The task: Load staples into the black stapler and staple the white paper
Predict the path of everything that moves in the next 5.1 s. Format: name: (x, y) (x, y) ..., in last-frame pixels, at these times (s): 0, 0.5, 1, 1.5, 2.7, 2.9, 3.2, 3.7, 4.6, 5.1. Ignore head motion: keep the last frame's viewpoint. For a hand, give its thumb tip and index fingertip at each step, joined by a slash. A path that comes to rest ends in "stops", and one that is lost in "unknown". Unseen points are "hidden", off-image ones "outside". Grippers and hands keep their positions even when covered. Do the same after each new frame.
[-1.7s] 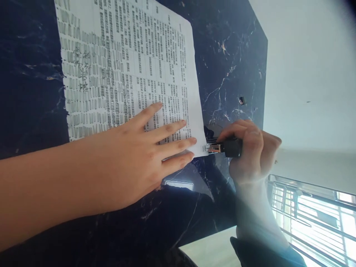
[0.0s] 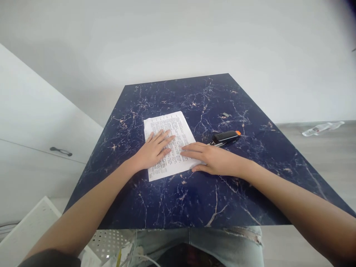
black stapler: (224, 139) (224, 139) (224, 139) (224, 139) (224, 139) (224, 139) (224, 139) (219, 139) (179, 157) (163, 159)
white printed paper: (170, 145) (181, 143) (187, 139) (188, 139) (192, 131) (172, 153) (168, 154) (178, 165) (174, 170) (157, 172)
left hand: (172, 150)/(176, 137) (146, 158)/(173, 140) (161, 148)/(166, 132) (163, 151)/(165, 125) (157, 140)/(161, 136) (150, 145)/(154, 135) (140, 141)/(148, 144) (168, 159)/(175, 145) (170, 165)/(178, 146) (155, 166)/(163, 149)
right hand: (193, 170)/(181, 154) (202, 136)/(202, 141) (228, 111)/(216, 120) (225, 113)/(215, 117) (239, 123)/(238, 116) (224, 160)/(214, 163) (202, 175)/(187, 185) (216, 147)/(211, 133) (223, 119)/(220, 113) (226, 118)/(222, 118)

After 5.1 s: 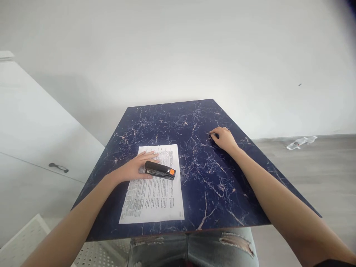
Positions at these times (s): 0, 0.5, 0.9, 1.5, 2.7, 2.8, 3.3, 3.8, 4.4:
black stapler: (160, 171) (131, 175) (133, 176) (133, 176) (146, 173) (161, 168) (178, 162) (177, 159) (180, 160)
white printed paper: (154, 184) (124, 190) (127, 192) (126, 190) (140, 183) (156, 177) (175, 170) (173, 168) (173, 168)
strip of silver staples: (212, 134) (185, 136) (161, 137) (128, 140) hidden hidden (132, 138) stops
left hand: (153, 176)/(160, 162) (121, 183)/(130, 167) (119, 185)/(125, 172) (101, 157)/(106, 154) (102, 159)/(104, 154) (107, 157)/(113, 153) (164, 146)/(168, 143) (165, 147)/(169, 145) (156, 140)/(161, 140)
right hand: (212, 135)/(209, 135) (188, 140)/(183, 137) (135, 144)/(126, 141) (130, 143)/(129, 138) (149, 181)/(139, 170) (164, 174)/(152, 164) (175, 163)/(171, 157) (179, 149)/(172, 147) (190, 150)/(182, 151)

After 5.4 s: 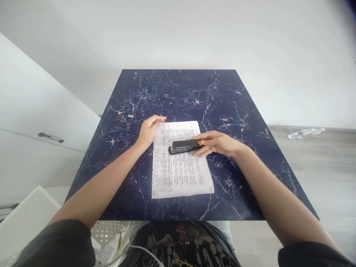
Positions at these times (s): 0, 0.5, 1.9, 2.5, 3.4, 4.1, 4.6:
black stapler: (185, 146) (185, 147) (203, 123) (186, 140) stops
strip of silver staples: (130, 116) (130, 116) (130, 116) (130, 116) hidden hidden (169, 138)
strip of silver staples: hidden hidden (152, 115) (182, 117) (222, 119) (223, 114) (223, 114)
left hand: (159, 122)/(165, 123) (159, 121)/(165, 122) (155, 115)/(158, 110) (181, 154)/(189, 151) (135, 117)/(138, 116) (145, 119)/(149, 116) (168, 138)/(169, 136)
right hand: (200, 144)/(189, 140) (199, 143)/(189, 140) (204, 129)/(206, 124) (193, 144)/(192, 132) (228, 119)/(225, 118) stops

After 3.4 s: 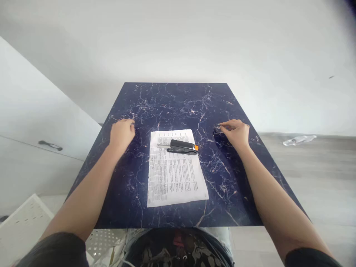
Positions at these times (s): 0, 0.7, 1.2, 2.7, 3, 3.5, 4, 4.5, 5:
left hand: (134, 125)/(137, 124) (144, 127)/(148, 124) (166, 145)/(166, 143) (165, 149)/(166, 148) (164, 148)/(166, 149) (164, 148)/(166, 148) (164, 148)/(167, 148) stops

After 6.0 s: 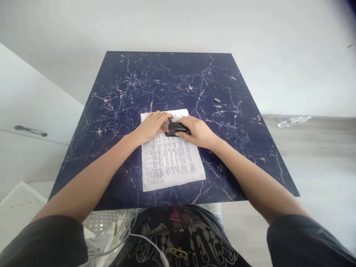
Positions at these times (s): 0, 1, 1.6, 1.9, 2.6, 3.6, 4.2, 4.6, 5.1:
black stapler: (178, 129) (208, 122) (218, 150) (212, 156) (203, 157) (202, 159) (202, 158) (201, 158) (200, 152)
white printed paper: (170, 151) (170, 151) (164, 144) (163, 143) (163, 141) (163, 141) (162, 140) (165, 143) (165, 143)
left hand: (169, 127)/(172, 120) (194, 170)/(204, 171) (192, 160)/(202, 154) (190, 158)/(201, 153) (186, 162)/(199, 169) (187, 160)/(200, 168) (188, 155)/(200, 162) (188, 154)/(200, 161) (188, 154)/(198, 160)
right hand: (177, 132)/(176, 127) (202, 126)/(204, 119) (218, 153)/(215, 152) (212, 160)/(206, 158) (201, 150)/(211, 158) (200, 153)/(211, 161) (201, 152)/(209, 160) stops

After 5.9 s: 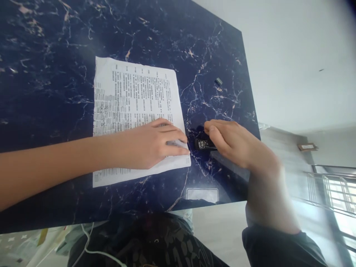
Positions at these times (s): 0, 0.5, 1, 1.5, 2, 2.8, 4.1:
black stapler: (206, 142) (216, 143) (206, 118) (219, 83) (157, 117) (209, 137) (199, 116)
left hand: (168, 147)/(187, 154) (168, 148)/(187, 154) (170, 150)/(187, 155) (176, 168)/(192, 171) (180, 178)/(187, 182) (167, 105)/(177, 105) (155, 78)/(152, 97)
right hand: (208, 128)/(219, 142) (217, 156)/(213, 142) (204, 129)/(208, 121) (212, 94)/(217, 84) (159, 128)/(161, 115) (230, 154)/(210, 142) (197, 126)/(203, 119)

